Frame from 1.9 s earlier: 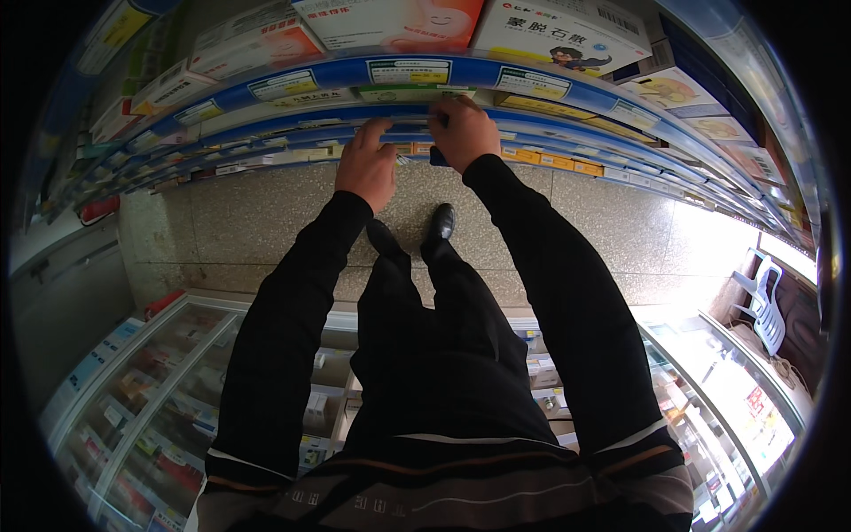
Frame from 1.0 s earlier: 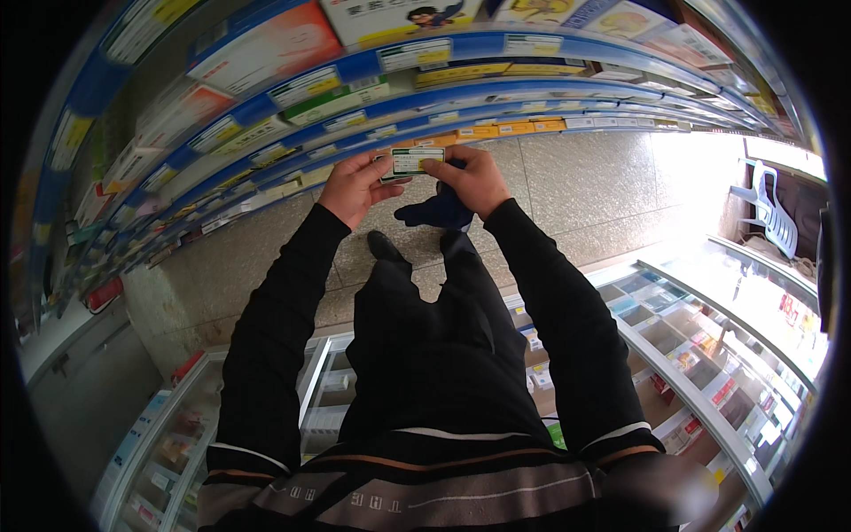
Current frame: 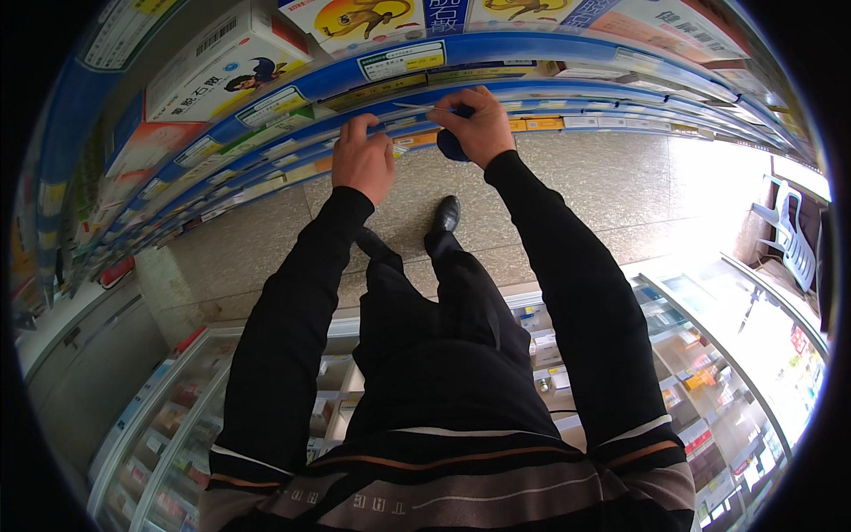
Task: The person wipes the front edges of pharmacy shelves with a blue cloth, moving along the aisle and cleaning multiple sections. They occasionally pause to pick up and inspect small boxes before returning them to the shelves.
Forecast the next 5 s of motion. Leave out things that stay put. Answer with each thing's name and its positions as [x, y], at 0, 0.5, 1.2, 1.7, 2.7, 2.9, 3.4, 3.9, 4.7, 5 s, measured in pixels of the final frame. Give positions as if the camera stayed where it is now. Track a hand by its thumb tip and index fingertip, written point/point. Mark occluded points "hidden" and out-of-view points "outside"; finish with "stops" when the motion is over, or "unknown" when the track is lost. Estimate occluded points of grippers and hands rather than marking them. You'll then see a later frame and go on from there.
blue cloth: [452, 144] [449, 138] [482, 227] [583, 178] [582, 147] [595, 163] [611, 183] [651, 147] [657, 147] [647, 187]
white and yellow price label: hidden hidden [471, 176] [578, 128] [580, 102] [571, 91] [571, 91] hidden hidden hidden
white and yellow price label: hidden [397, 154] [485, 146] [547, 145] [573, 136] [584, 127] [618, 143] [658, 107] [643, 100] [652, 101]
left hand: [386, 147]/[381, 148] [383, 153]/[377, 152] [441, 154]/[451, 159] [520, 133]/[512, 131] [544, 128]/[537, 128] [554, 118]/[544, 117] [581, 124]/[573, 122] [593, 129]/[599, 113] [590, 137]/[594, 128] [626, 186]/[622, 165]
right hand: [431, 119]/[440, 112] [437, 119]/[443, 102] [482, 178]/[483, 183] [589, 141]/[585, 140] [588, 112]/[589, 99] [587, 137]/[586, 116] [611, 150]/[605, 149] [650, 116]/[646, 112] [626, 112]/[627, 90] [662, 156]/[650, 153]

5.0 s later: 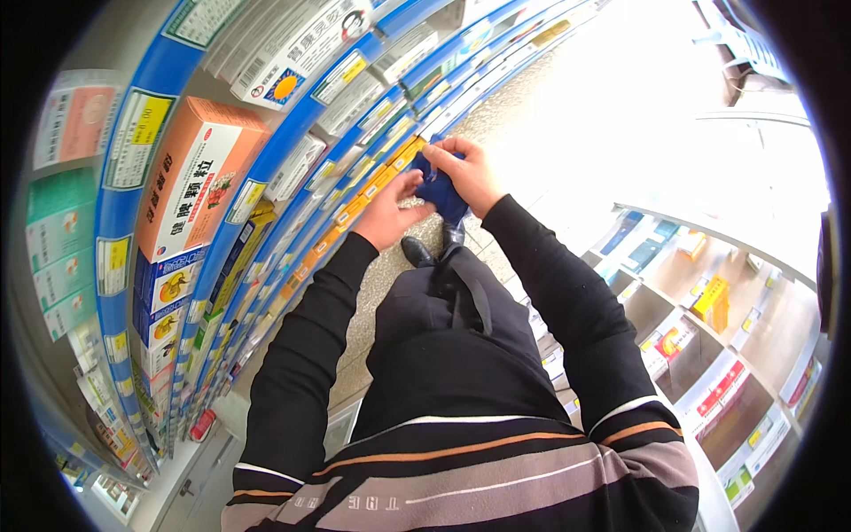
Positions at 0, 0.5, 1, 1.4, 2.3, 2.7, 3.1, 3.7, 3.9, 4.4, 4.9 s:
blue cloth: [441, 190] [528, 169] [605, 124] [618, 79] [610, 6] [599, 1] [609, 19] outside outside stops
left hand: [428, 203]/[421, 181] [496, 151]/[492, 145] [452, 67]/[430, 49] [446, 55]/[440, 58] [554, 20]/[553, 19] [558, 21]/[558, 19] [573, 19]/[571, 14] [584, 19]/[581, 15] [586, 9]/[586, 5] [574, 10]/[576, 6] [575, 9]/[574, 3]
right hand: [428, 151]/[430, 151] [538, 130]/[524, 129] [599, 87]/[580, 97] [606, 43]/[601, 53] [574, 1]/outside outside [580, 5]/[572, 5] outside outside outside outside

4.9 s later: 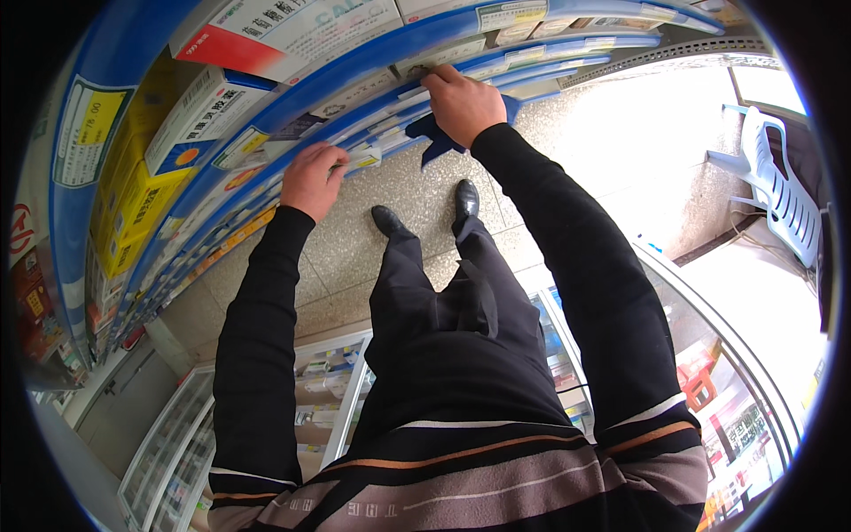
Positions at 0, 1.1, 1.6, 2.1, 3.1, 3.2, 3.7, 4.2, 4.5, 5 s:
blue cloth: [436, 134] [442, 174] [542, 114] [547, 112] [637, 81] [646, 83] [531, 244] [379, 303] [351, 315] [255, 300]
stack of price labels: [359, 160] [393, 133] [464, 112] [484, 94] [483, 102] [487, 101] [492, 221] [328, 286] hidden hidden
left hand: [340, 170]/[341, 161] [393, 138]/[395, 133] [446, 111]/[446, 105] [481, 100]/[484, 74] [471, 105]/[470, 98] [473, 104]/[472, 97] [479, 230]/[478, 222] [324, 299]/[318, 281] [251, 261]/[247, 254] [227, 241]/[227, 241]
right hand: [431, 95]/[423, 85] [419, 131]/[416, 128] [535, 65]/[527, 48] [528, 68]/[522, 63] [595, 53]/[588, 46] [597, 51]/[591, 46] [495, 213]/[498, 203] [366, 313]/[356, 270] [334, 315]/[336, 300] [229, 265]/[243, 263]

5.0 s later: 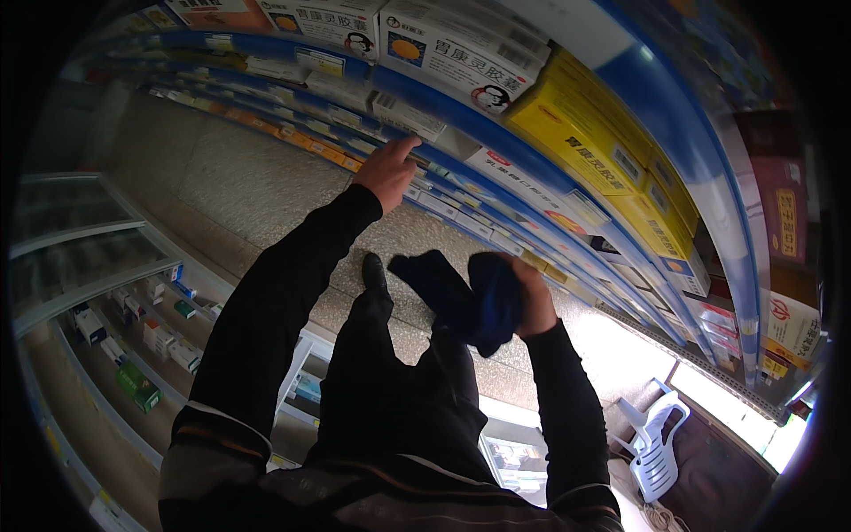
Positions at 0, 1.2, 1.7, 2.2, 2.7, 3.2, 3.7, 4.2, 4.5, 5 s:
blue cloth: [468, 298] [385, 143] [390, 136] [447, 188] [476, 186] [534, 246] [476, 208] [515, 202] [550, 251] [618, 278]
stack of price labels: hidden [363, 282] [366, 310] [375, 309] [405, 321] [401, 341] [401, 345] [395, 336] [413, 349] [461, 361]
left hand: [400, 175]/[399, 175] [350, 282]/[348, 280] [351, 309]/[348, 308] [362, 308]/[360, 306] [391, 318]/[391, 317] [387, 338]/[390, 337] [386, 341]/[389, 340] [380, 331]/[384, 329] [400, 343]/[403, 341] [451, 358]/[456, 355]
right hand: [514, 262]/[480, 254] [398, 154]/[391, 131] [404, 156]/[399, 132] [471, 198]/[468, 169] [476, 207]/[482, 184] [487, 207]/[498, 193] [497, 211]/[502, 190] [507, 223]/[510, 202] [555, 254]/[562, 236] [610, 293]/[617, 279]

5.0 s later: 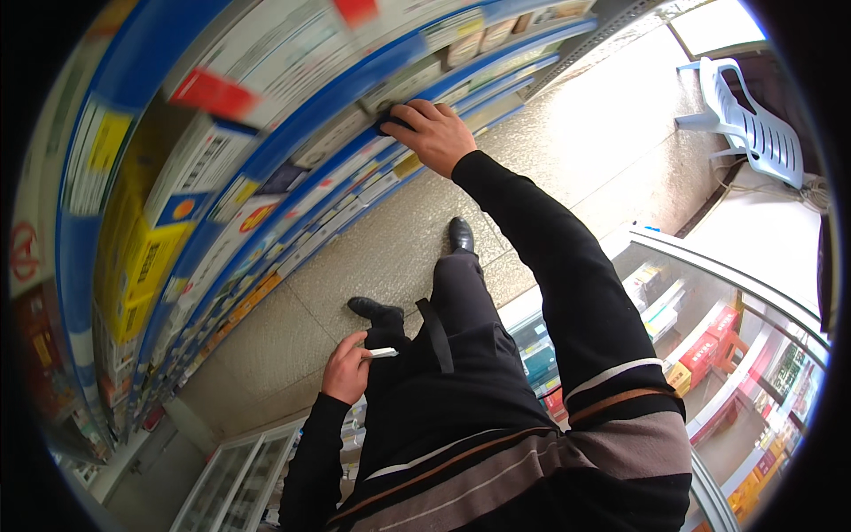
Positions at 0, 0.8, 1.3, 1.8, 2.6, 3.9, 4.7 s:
blue cloth: [388, 121] [563, 60] [589, 68] [551, 204] [288, 411] [299, 387] [303, 405]
stack of price labels: [380, 352] [414, 303] [422, 304] [399, 301] [261, 390] [280, 375] [289, 402]
white and yellow price label: hidden hidden hidden hidden hidden [290, 309] [257, 243]
left hand: [369, 360]/[367, 357] [401, 313]/[400, 306] [408, 312]/[407, 305] [389, 314]/[389, 302] [260, 405]/[262, 382] [275, 392]/[280, 375] [285, 418]/[293, 404]
right hand: [410, 136]/[385, 124] [568, 48]/[553, 29] [592, 31]/[594, 29] [550, 168]/[534, 152] [298, 202]/[303, 163] [288, 310]/[281, 286] [256, 248]/[254, 238]

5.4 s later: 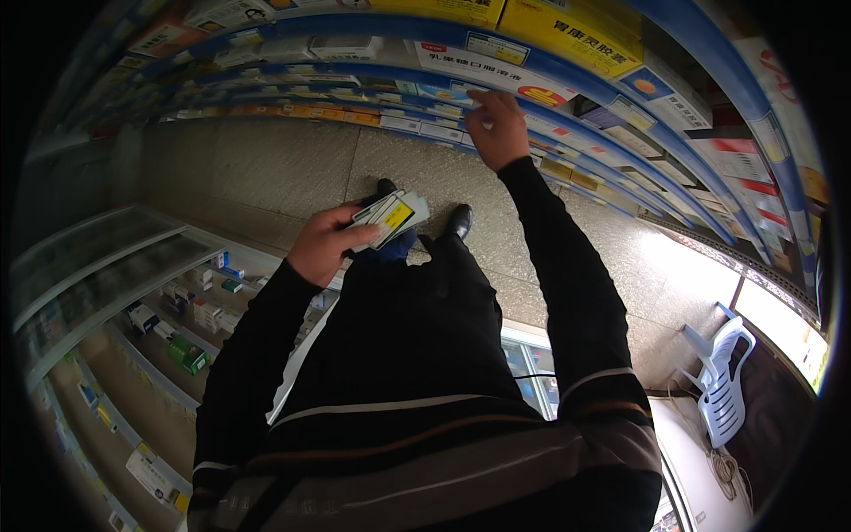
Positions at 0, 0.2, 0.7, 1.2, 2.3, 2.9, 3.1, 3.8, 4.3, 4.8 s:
blue cloth: [386, 247] [411, 243] [455, 244] [456, 234] [511, 280] [481, 292] [478, 292] [475, 293] [499, 280] [539, 271]
stack of price labels: [392, 218] [416, 217] [458, 214] [477, 209] [498, 256] [478, 264] [480, 263] [474, 265] [497, 248] [540, 241]
white and yellow price label: [394, 217] [419, 213] [464, 199] [507, 187] [585, 130] stops
left hand: [375, 226]/[387, 215] [399, 222]/[411, 208] [441, 219]/[454, 198] [462, 212]/[472, 196] [487, 274]/[488, 257] [467, 283]/[471, 260] [470, 282]/[476, 260] [466, 284]/[470, 263] [488, 267]/[492, 250] [533, 251]/[531, 237]
right hand: [468, 119]/[468, 99] [445, 200]/[441, 172] [491, 200]/[490, 188] [533, 191]/[527, 188] [581, 137]/[582, 128] [592, 134]/[603, 124] [600, 116]/[638, 110] [598, 98]/[605, 90] [605, 139]/[615, 123] [563, 235]/[560, 216]

